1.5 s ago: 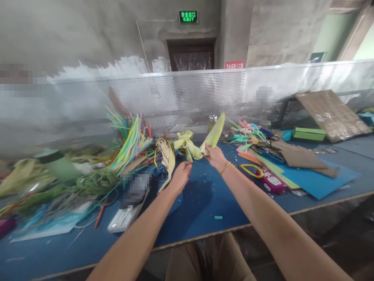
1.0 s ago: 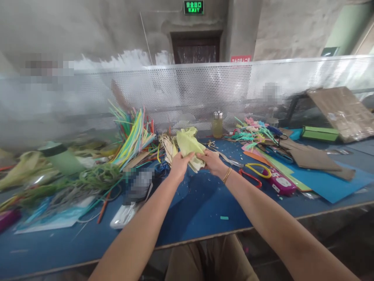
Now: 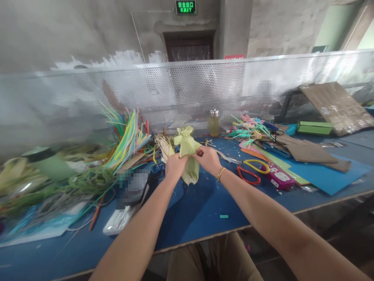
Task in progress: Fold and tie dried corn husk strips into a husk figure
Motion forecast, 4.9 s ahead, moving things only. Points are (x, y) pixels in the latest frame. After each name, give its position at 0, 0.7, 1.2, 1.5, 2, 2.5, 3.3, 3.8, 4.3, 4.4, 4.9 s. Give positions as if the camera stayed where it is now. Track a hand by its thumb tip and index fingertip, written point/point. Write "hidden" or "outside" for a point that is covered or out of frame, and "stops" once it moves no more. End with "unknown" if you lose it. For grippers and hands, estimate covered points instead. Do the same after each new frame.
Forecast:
pale green corn husk: (189, 158) (184, 154) (183, 153) (179, 155) (181, 157) (186, 157) (203, 156) (201, 148) (195, 147) (193, 146) (192, 146)
small green husk scrap: hidden hidden hidden hidden (255, 116) (224, 140) stops
left hand: (189, 156)/(185, 162) (181, 151)/(181, 150) (179, 150)/(178, 148) unknown
right hand: (194, 156)/(198, 157) (191, 165)/(192, 165) (192, 164)/(192, 165) (196, 153)/(197, 154) (262, 120)/(256, 115) unknown

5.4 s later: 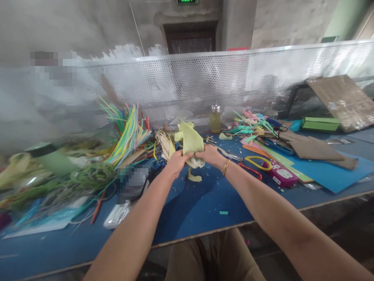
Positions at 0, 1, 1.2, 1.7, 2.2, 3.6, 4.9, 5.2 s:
pale green corn husk: (192, 142) (191, 141) (221, 130) (188, 140) (187, 142) (186, 141) (165, 144) (186, 147)
left hand: (197, 154)/(194, 154) (172, 140)/(169, 144) (148, 138)/(146, 139) (196, 150)/(192, 153) (193, 151)/(190, 152) (193, 150)/(193, 151) (171, 144)/(171, 144) (192, 150)/(188, 150)
right hand: (196, 156)/(196, 155) (212, 146)/(215, 148) (216, 141)/(216, 143) (193, 147)/(201, 147) (192, 151)/(200, 153) (196, 151)/(201, 154) unknown

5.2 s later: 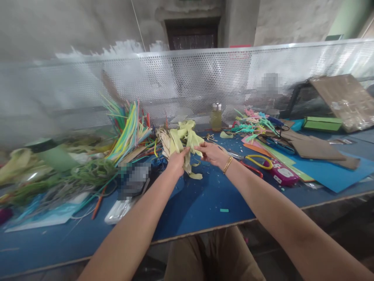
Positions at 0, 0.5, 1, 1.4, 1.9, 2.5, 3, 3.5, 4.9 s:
pale green corn husk: (187, 144) (189, 151) (190, 147) (194, 147) (194, 144) (194, 145) (195, 142) (197, 142) (192, 147)
left hand: (192, 148)/(189, 148) (191, 151)/(190, 151) (190, 151)/(189, 151) (197, 155)/(192, 154) (196, 152)/(190, 154) (196, 153)/(191, 154) (192, 151)/(192, 150) (184, 142)/(185, 146) (189, 148)/(185, 149)
right hand: (192, 149)/(199, 149) (201, 145)/(201, 145) unknown

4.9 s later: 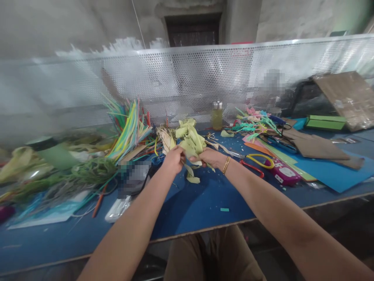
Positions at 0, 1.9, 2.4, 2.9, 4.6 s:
pale green corn husk: (192, 146) (194, 145) (195, 144) (196, 145) (199, 140)
curled husk strip: (192, 176) (180, 169) (180, 169) (182, 169) hidden
left hand: (189, 147)/(185, 147) (193, 150)/(189, 150) (193, 151)/(189, 152) (194, 153)/(190, 153) (201, 156)/(197, 156)
right hand: (187, 161)/(194, 159) (191, 148)/(195, 149) (190, 151)/(196, 150) (190, 151)/(194, 152) (193, 151)/(197, 151)

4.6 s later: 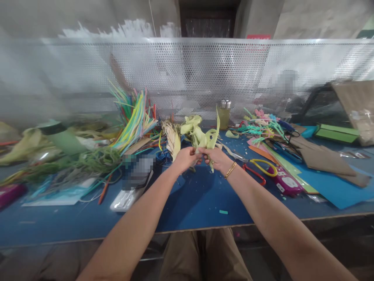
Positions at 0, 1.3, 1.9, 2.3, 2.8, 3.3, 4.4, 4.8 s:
pale green corn husk: (204, 140) (202, 144) (201, 142) (195, 147) (201, 143) (201, 142) (208, 141) (212, 143)
left hand: (205, 157)/(201, 156) (207, 159)/(201, 155) (205, 157)/(199, 159) (196, 146)/(200, 153) (196, 149)/(201, 149) (204, 158)/(205, 148) (207, 157)/(210, 160) (208, 163)/(210, 164)
right hand: (197, 150)/(201, 151) (213, 140)/(210, 142) (198, 150)/(202, 151) (212, 136)/(218, 140) (201, 144)/(203, 147) (202, 144)/(207, 150) (207, 141)/(209, 143) (209, 139)/(214, 143)

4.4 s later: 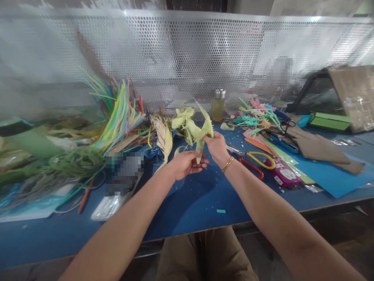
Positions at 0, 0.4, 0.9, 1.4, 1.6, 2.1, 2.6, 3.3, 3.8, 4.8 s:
pale green corn husk: (202, 135) (206, 137) (211, 143) (187, 132) (191, 133) (193, 133) (193, 134) stops
left hand: (202, 153)/(205, 156) (203, 159)/(205, 160) (202, 162)/(204, 164) (189, 149)/(192, 146) (190, 149)/(193, 149) (196, 150)/(199, 152) (191, 147)/(192, 146) (196, 152)/(193, 153) (194, 148)/(188, 150) (190, 148)/(192, 148)
right hand: (201, 135)/(203, 137) (204, 133)/(208, 136) (218, 124)/(223, 130) (213, 131)/(212, 132) (197, 138)/(200, 139) (201, 135)/(206, 137) (194, 140)/(197, 142) (197, 142)/(204, 145) (194, 139)/(201, 141) (198, 137)/(203, 140)

